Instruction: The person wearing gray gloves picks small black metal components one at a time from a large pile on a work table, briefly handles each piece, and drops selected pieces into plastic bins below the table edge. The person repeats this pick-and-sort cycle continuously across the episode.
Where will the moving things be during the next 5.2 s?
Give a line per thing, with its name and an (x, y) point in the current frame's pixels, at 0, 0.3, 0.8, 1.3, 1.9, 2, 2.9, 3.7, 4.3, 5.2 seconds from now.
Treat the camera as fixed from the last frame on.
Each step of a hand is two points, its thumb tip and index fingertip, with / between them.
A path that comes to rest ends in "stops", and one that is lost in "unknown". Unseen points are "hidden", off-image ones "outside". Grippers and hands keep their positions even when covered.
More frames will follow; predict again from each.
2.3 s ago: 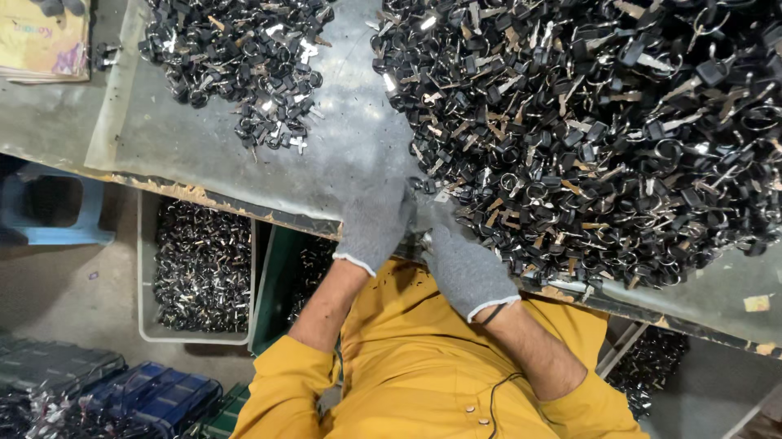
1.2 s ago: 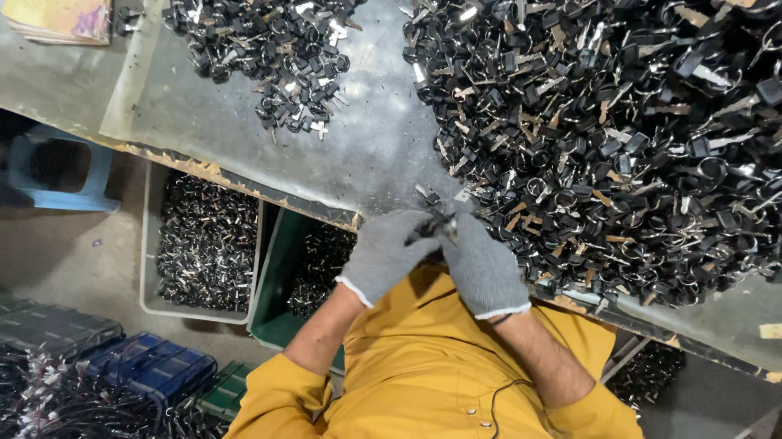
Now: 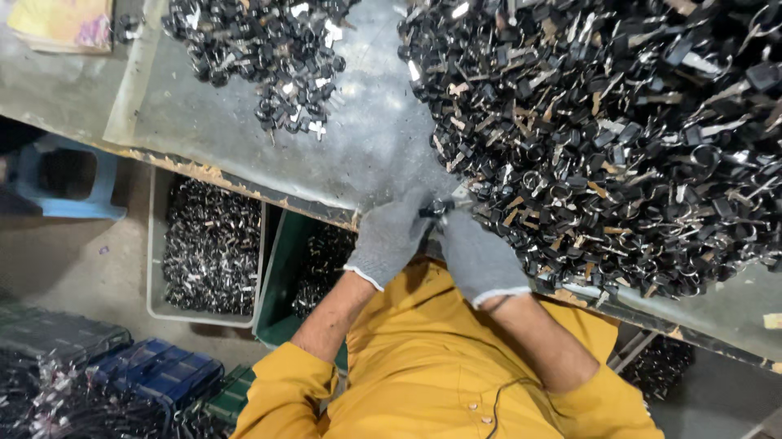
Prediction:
black-headed keys on a ring: (435, 209) (437, 211) (435, 206) (431, 208) (439, 219) (440, 220) (439, 210) (305, 139) stops
black-headed keys on a ring: hidden hidden hidden hidden hidden hidden hidden hidden (448, 223) (436, 205)
left hand: (427, 216)/(424, 197) (424, 221)/(424, 216) (420, 224)/(422, 199) (420, 226)/(419, 198) (431, 237)/(426, 236) (430, 233)/(425, 230) (426, 231)/(417, 233) (443, 187)/(433, 146) (451, 222)/(456, 209) (421, 216)/(423, 210)
right hand: (449, 237)/(458, 239) (451, 230)/(459, 223) (448, 234)/(464, 225) (440, 227)/(457, 212) (451, 237)/(460, 234) (444, 240)/(459, 232) (449, 235)/(463, 234) (446, 250)/(457, 201) (431, 273)/(443, 261) (447, 230)/(450, 222)

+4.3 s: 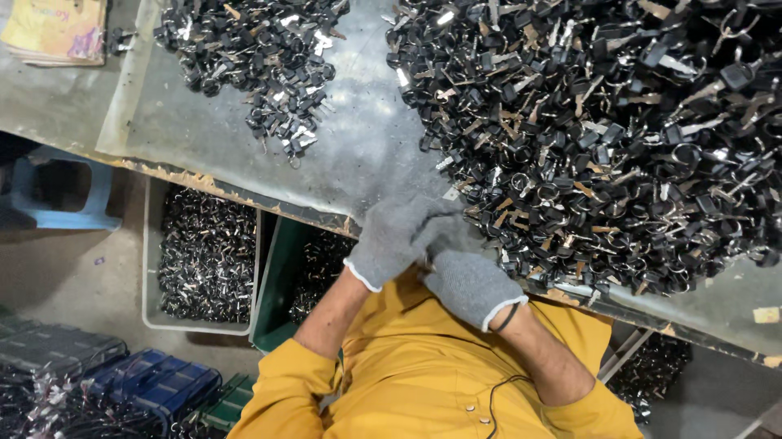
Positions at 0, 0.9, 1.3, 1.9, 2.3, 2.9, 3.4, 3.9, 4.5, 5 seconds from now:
black-headed keys on a ring: (440, 226) (420, 203) (427, 202) (429, 207) (428, 212) (426, 211) (426, 218) (427, 206) (267, 154) (267, 154)
small metal trimming tool: hidden hidden hidden hidden hidden hidden (433, 249) (443, 230) (432, 226) (445, 223)
left hand: (443, 224)/(447, 212) (414, 220)/(416, 213) (420, 224)/(419, 215) (417, 230)/(412, 228) (418, 239)/(413, 241) (416, 239)/(413, 241) (412, 238)/(415, 229) (418, 227)/(409, 200) (413, 178)/(403, 156) (423, 214)/(428, 205)
right hand: (425, 276)/(438, 264) (440, 232)/(443, 225) (438, 244)/(447, 224) (439, 241)/(450, 232) (433, 241)/(445, 238) (441, 243)/(456, 211) (432, 262)/(459, 220) (436, 243)/(450, 233) (433, 244)/(451, 212) (442, 245)/(457, 208)

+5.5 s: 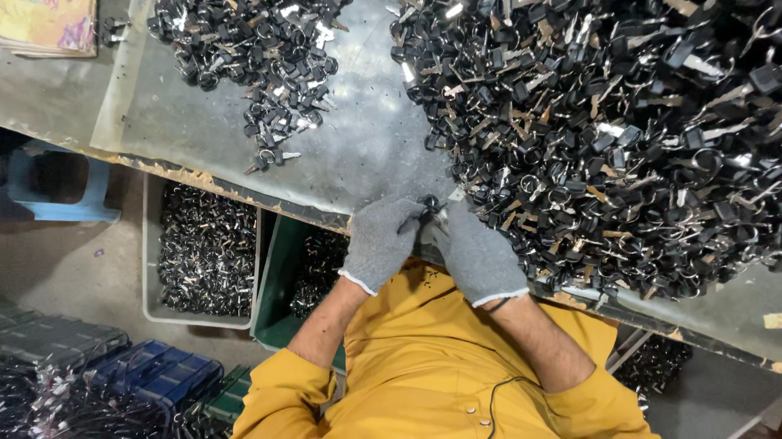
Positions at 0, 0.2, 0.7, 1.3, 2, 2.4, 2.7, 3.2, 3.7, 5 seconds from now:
small metal trimming tool: (442, 216) (438, 214) (445, 219) (441, 222) (443, 219) hidden hidden hidden hidden (430, 235)
left hand: (412, 220)/(420, 210) (417, 219)/(423, 213) (421, 230)/(405, 229) (419, 217)/(406, 192) (417, 222)/(416, 211) (417, 219)/(422, 210) (416, 221)/(419, 195) (418, 220)/(410, 196) (416, 228)/(426, 207) (412, 226)/(413, 213)
right hand: (435, 233)/(455, 213) (440, 222)/(464, 212) (441, 230)/(449, 214) (435, 239)/(453, 210) (440, 229)/(450, 214) (437, 230)/(450, 214) (440, 229)/(452, 209) (438, 238)/(454, 209) (446, 240)/(454, 229) (442, 244)/(453, 224)

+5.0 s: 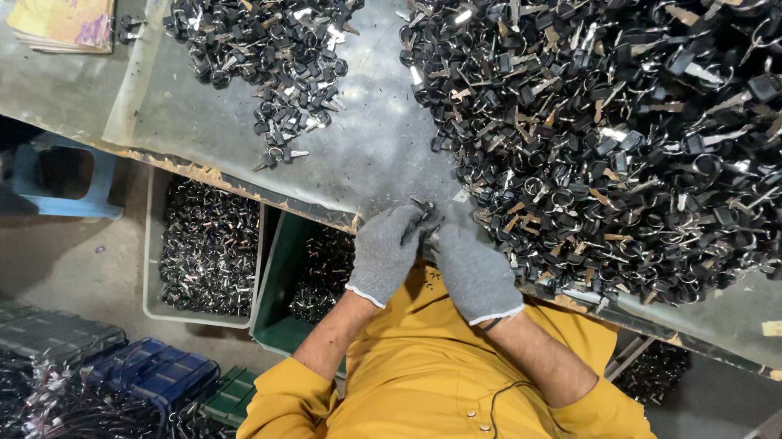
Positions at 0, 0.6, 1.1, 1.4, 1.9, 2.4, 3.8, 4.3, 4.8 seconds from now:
black-headed keys on a ring: (441, 144) (441, 144) (436, 148) (443, 204) (442, 203) (438, 211) (429, 212) (434, 213) (455, 222)
left hand: (415, 227)/(417, 214) (418, 231)/(421, 220) (440, 156)/(428, 154) (432, 219)/(423, 199) (423, 225)/(429, 218) (424, 221)/(429, 212) (414, 224)/(419, 208) (409, 219)/(399, 194) (443, 228)/(455, 214)
right hand: (444, 246)/(455, 227) (435, 242)/(451, 230) (437, 248)/(455, 209) (441, 247)/(455, 208) (445, 229)/(452, 215) (443, 227)/(456, 211) (442, 248)/(451, 236) (434, 258)/(441, 229) (454, 266)/(461, 253)

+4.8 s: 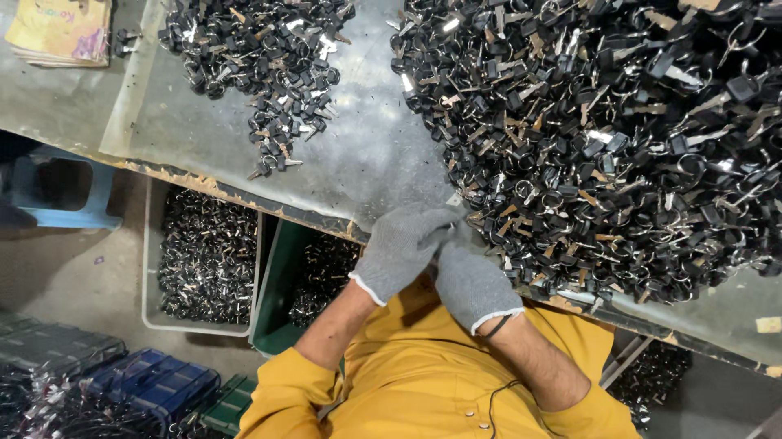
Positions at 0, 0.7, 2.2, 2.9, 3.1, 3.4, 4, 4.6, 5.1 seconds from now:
black-headed keys on a ring: (450, 226) (425, 217) hidden hidden hidden hidden hidden hidden hidden
black-headed keys on a ring: hidden hidden (426, 217) (436, 222) (431, 224) (431, 225) (410, 201) (431, 206) (436, 209)
small metal trimming tool: (433, 240) (440, 224) (428, 242) (452, 242) (441, 231) (442, 227) (438, 226) (434, 225) hidden
left hand: (437, 232)/(448, 217) (417, 231)/(415, 228) (424, 177)/(422, 156) (418, 233)/(417, 222) (418, 234)/(420, 226) (415, 234)/(417, 227) (440, 217)/(429, 199) (415, 230)/(417, 218) (417, 225)/(418, 221)
right hand: (450, 270)/(457, 256) (441, 243)/(454, 234) (427, 257)/(444, 211) (444, 251)/(459, 218) (435, 248)/(450, 239) (432, 238)/(446, 233) (438, 265)/(447, 252) (432, 243)/(445, 228) (445, 245)/(452, 215)

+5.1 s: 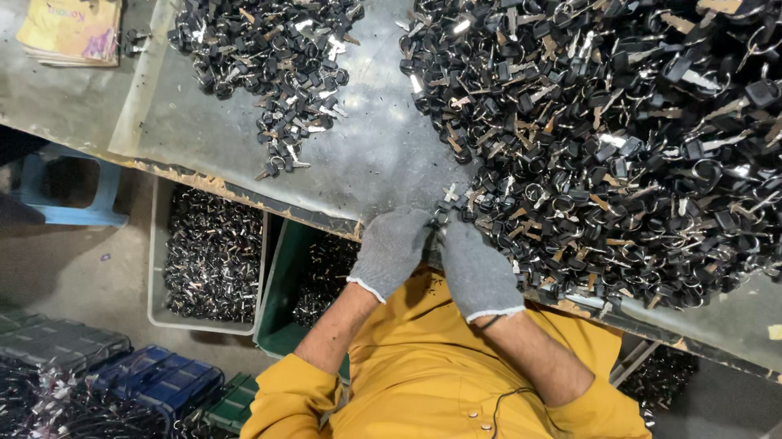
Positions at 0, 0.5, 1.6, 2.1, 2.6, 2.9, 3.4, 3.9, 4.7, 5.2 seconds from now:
black-headed keys on a ring: (442, 211) (437, 209) (438, 211) (441, 214) (342, 125) stops
black-headed keys on a ring: (462, 202) (462, 202) (462, 202) (462, 202) (462, 197) (428, 207) (442, 219) (443, 221) (443, 208) (437, 221)
left hand: (423, 227)/(424, 223) (423, 230)/(426, 224) (418, 236)/(432, 219) (422, 238)/(428, 226) (449, 198)/(456, 187) (420, 226)/(408, 196) (426, 234)/(429, 229) (427, 234)/(431, 226) (423, 236)/(438, 220) (422, 237)/(416, 236)
right hand: (451, 247)/(459, 217) (440, 238)/(456, 235) (433, 249)/(445, 204) (440, 246)/(456, 217) (449, 252)/(455, 232) (445, 253)/(458, 210) (454, 244)/(459, 238) (457, 238)/(478, 212) (439, 244)/(455, 228) (454, 258)/(460, 213)

